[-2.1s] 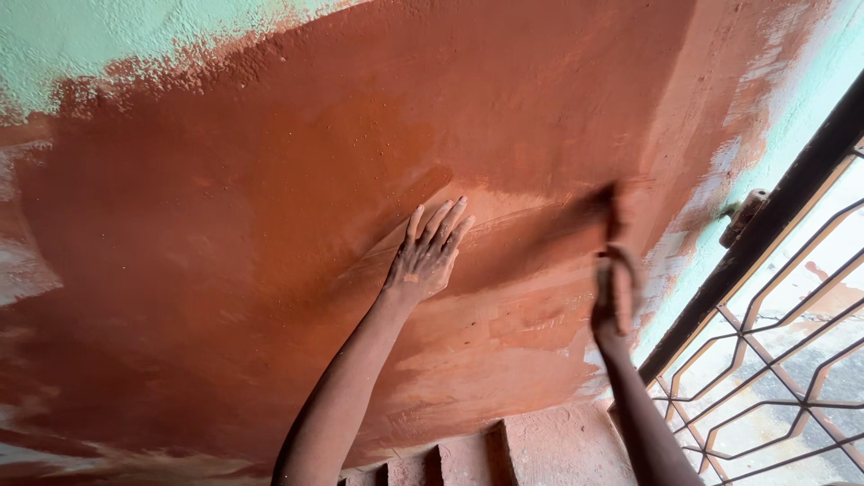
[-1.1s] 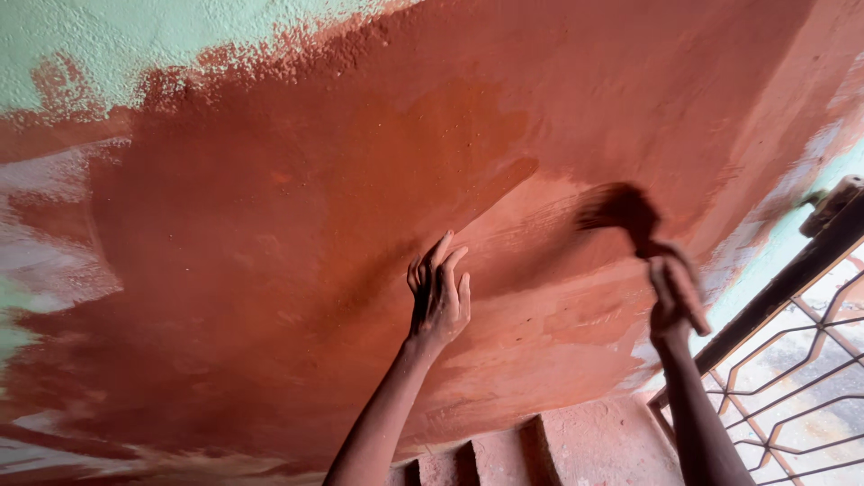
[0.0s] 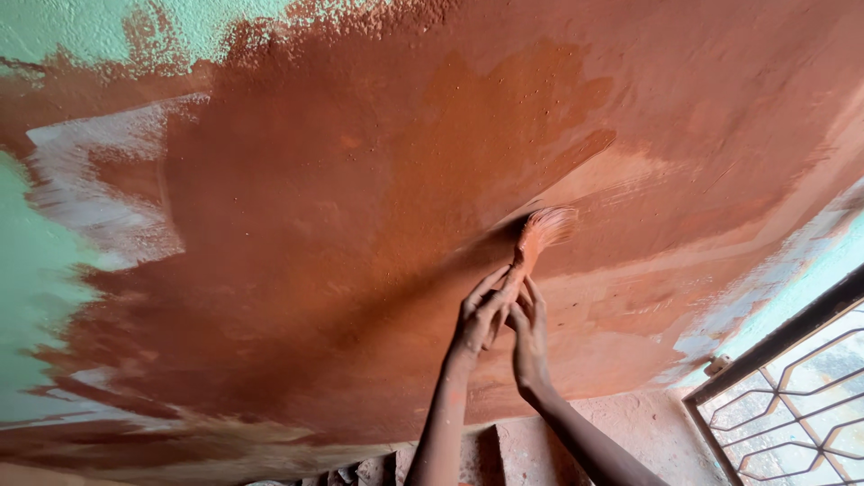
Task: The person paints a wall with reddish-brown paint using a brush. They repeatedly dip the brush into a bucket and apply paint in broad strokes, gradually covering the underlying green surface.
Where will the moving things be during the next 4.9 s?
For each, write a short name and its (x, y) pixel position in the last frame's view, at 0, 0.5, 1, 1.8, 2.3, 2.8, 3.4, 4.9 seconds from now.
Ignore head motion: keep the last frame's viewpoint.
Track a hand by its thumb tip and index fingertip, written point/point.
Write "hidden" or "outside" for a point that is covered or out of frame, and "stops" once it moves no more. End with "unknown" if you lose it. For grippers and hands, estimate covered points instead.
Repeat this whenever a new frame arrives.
paint-covered paintbrush: (520, 271) (439, 293) (493, 287) (612, 266) (641, 254) (731, 228) (768, 223) (816, 216)
left hand: (507, 291)/(510, 270) (461, 324)/(440, 305) (505, 317)/(495, 296) (481, 269)/(476, 253) (459, 257)/(453, 243) (484, 253)/(476, 238) (552, 228)/(542, 215) (608, 249)/(599, 230)
right hand: (516, 307)/(528, 279) (465, 328)/(460, 306) (503, 326)/(504, 290) (592, 287)/(620, 270) (623, 273)/(647, 257) (717, 243)/(746, 231) (749, 245)/(775, 229) (817, 243)/(829, 207)

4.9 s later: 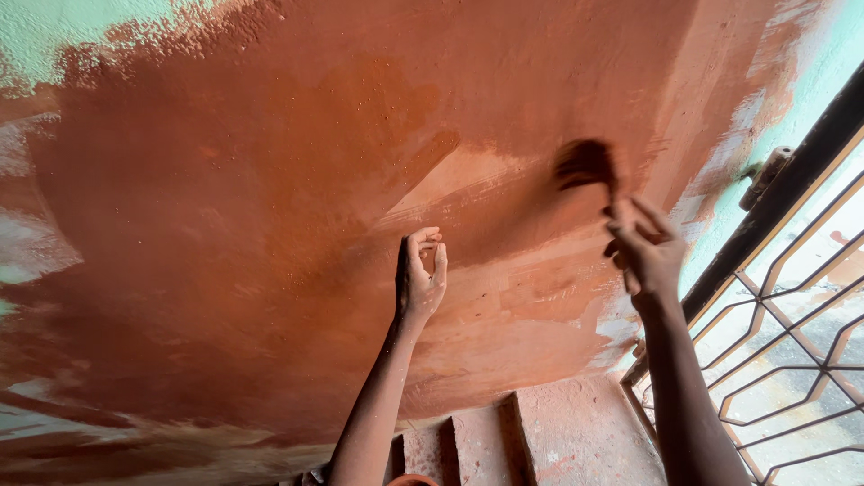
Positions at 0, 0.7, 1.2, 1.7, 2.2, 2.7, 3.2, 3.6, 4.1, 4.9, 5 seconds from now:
paint-covered paintbrush: (612, 203) (609, 210) (623, 212) (588, 212) (509, 236) (458, 256) (376, 295) (380, 282) (475, 238) (405, 252) (382, 287)
left hand: (443, 246)/(434, 230) (451, 242)/(443, 226) (429, 249)/(422, 234) (419, 256)/(411, 241) (355, 276)/(348, 263) (329, 289)/(320, 279) (285, 292)/(273, 281) (322, 277)/(302, 253) (359, 277)/(337, 233) (352, 274)/(327, 230) (346, 272)/(324, 229)
right hand: (610, 227)/(624, 193) (595, 231)/(620, 207) (613, 230)/(634, 208) (591, 232)/(601, 207) (515, 258)/(531, 228) (462, 281)/(470, 251) (388, 322)/(387, 286) (376, 317)/(389, 280) (458, 269)/(486, 232) (398, 291)/(409, 251) (390, 309)/(389, 273)

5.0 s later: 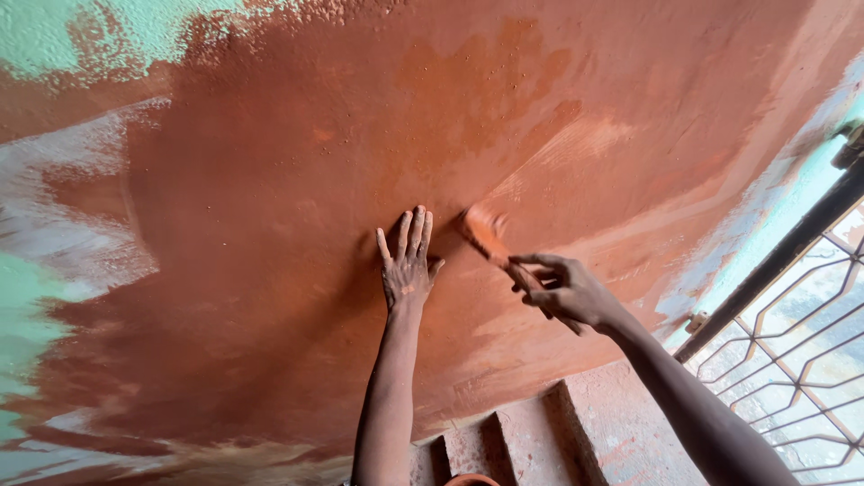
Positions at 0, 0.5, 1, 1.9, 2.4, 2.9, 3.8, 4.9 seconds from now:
paint-covered paintbrush: (513, 267) (564, 199) (497, 217) (395, 260) (345, 323) (439, 238) (498, 178) (695, 133)
left hand: (441, 259)/(427, 213) (534, 303)/(497, 238) (491, 260)/(493, 229) (423, 286)/(417, 269) (370, 348)/(361, 344) (470, 281)/(459, 255) (457, 248)/(424, 217) (487, 202)/(477, 175)
right hand: (529, 290)/(516, 253) (543, 241)/(572, 198) (496, 267)/(503, 210) (504, 276)/(492, 247) (451, 305)/(445, 280) (454, 385)/(465, 236) (516, 192)/(496, 157) (695, 178)/(707, 129)

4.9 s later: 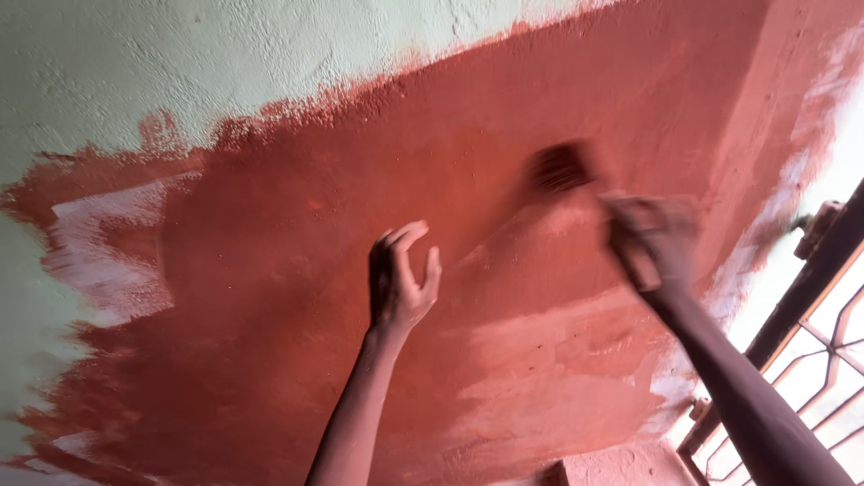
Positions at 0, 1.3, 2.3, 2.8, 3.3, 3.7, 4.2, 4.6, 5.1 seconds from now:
paint-covered paintbrush: (603, 205) (678, 233) (592, 226) (583, 210) (676, 149) (613, 204) (574, 166) (590, 121) (605, 215)
left hand: (434, 248)/(421, 227) (528, 260)/(532, 247) (528, 260)/(525, 246) (538, 203)/(536, 175) (535, 197)/(525, 168) (535, 199)/(527, 171) (529, 193)/(523, 166) (530, 199)/(527, 172) (534, 204)/(530, 177)
right hand: (609, 240)/(609, 203) (681, 252)/(680, 231) (611, 218)/(614, 217) (596, 203)/(598, 196) (711, 127)/(716, 113) (611, 183)/(616, 173) (570, 141)/(591, 128) (595, 76)/(609, 52) (615, 159)/(603, 156)

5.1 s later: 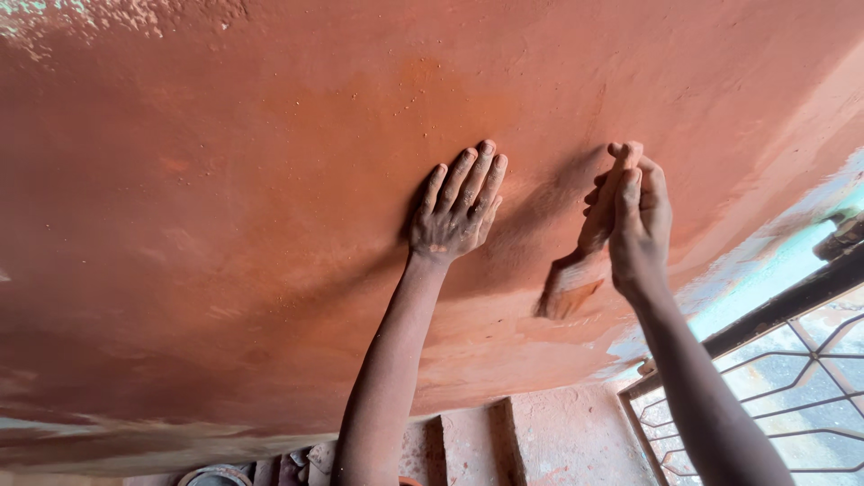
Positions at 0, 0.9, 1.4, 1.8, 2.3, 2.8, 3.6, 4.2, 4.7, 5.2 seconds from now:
paint-covered paintbrush: (591, 240) (581, 120) (665, 241) (680, 327) (582, 314) (510, 332) (639, 288) (579, 199) (448, 217) (334, 306)
left hand: (499, 194)/(502, 156) (484, 179)/(491, 144) (484, 206)/(491, 174) (458, 227)/(476, 196) (439, 234)/(428, 193) (437, 237)/(429, 198) (425, 254)/(425, 214) (305, 228)/(280, 176) (290, 220)/(273, 168) (253, 185)/(229, 189)
right hand: (633, 164)/(614, 149) (608, 43)/(645, 18) (776, 218)/(758, 231) (749, 382)/(753, 362) (611, 348)/(607, 329) (522, 354)/(533, 332) (603, 312)/(611, 304) (560, 239)/(560, 228) (470, 269)/(441, 246) (356, 330)/(304, 325)

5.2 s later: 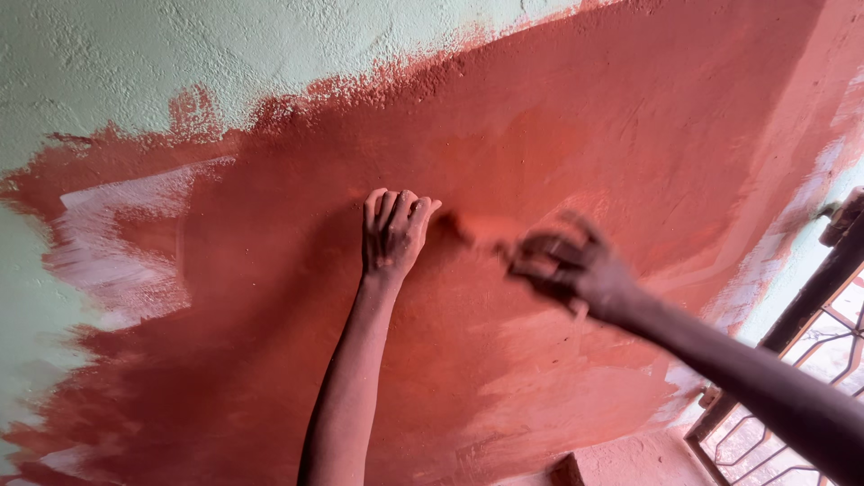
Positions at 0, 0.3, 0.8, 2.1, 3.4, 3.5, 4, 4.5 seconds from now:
paint-covered paintbrush: (513, 254) (587, 159) (517, 260) (491, 274) outside outside outside outside
left hand: (435, 203)/(423, 206) (412, 229)/(409, 195) (431, 218)/(410, 177) (409, 221)/(402, 187) (436, 435)/(424, 399) (437, 484)/(424, 447) outside outside
right hand: (525, 277)/(500, 263) (600, 195)/(602, 163) (542, 282)/(520, 257) (501, 299)/(484, 278) outside/(520, 484) outside outside outside

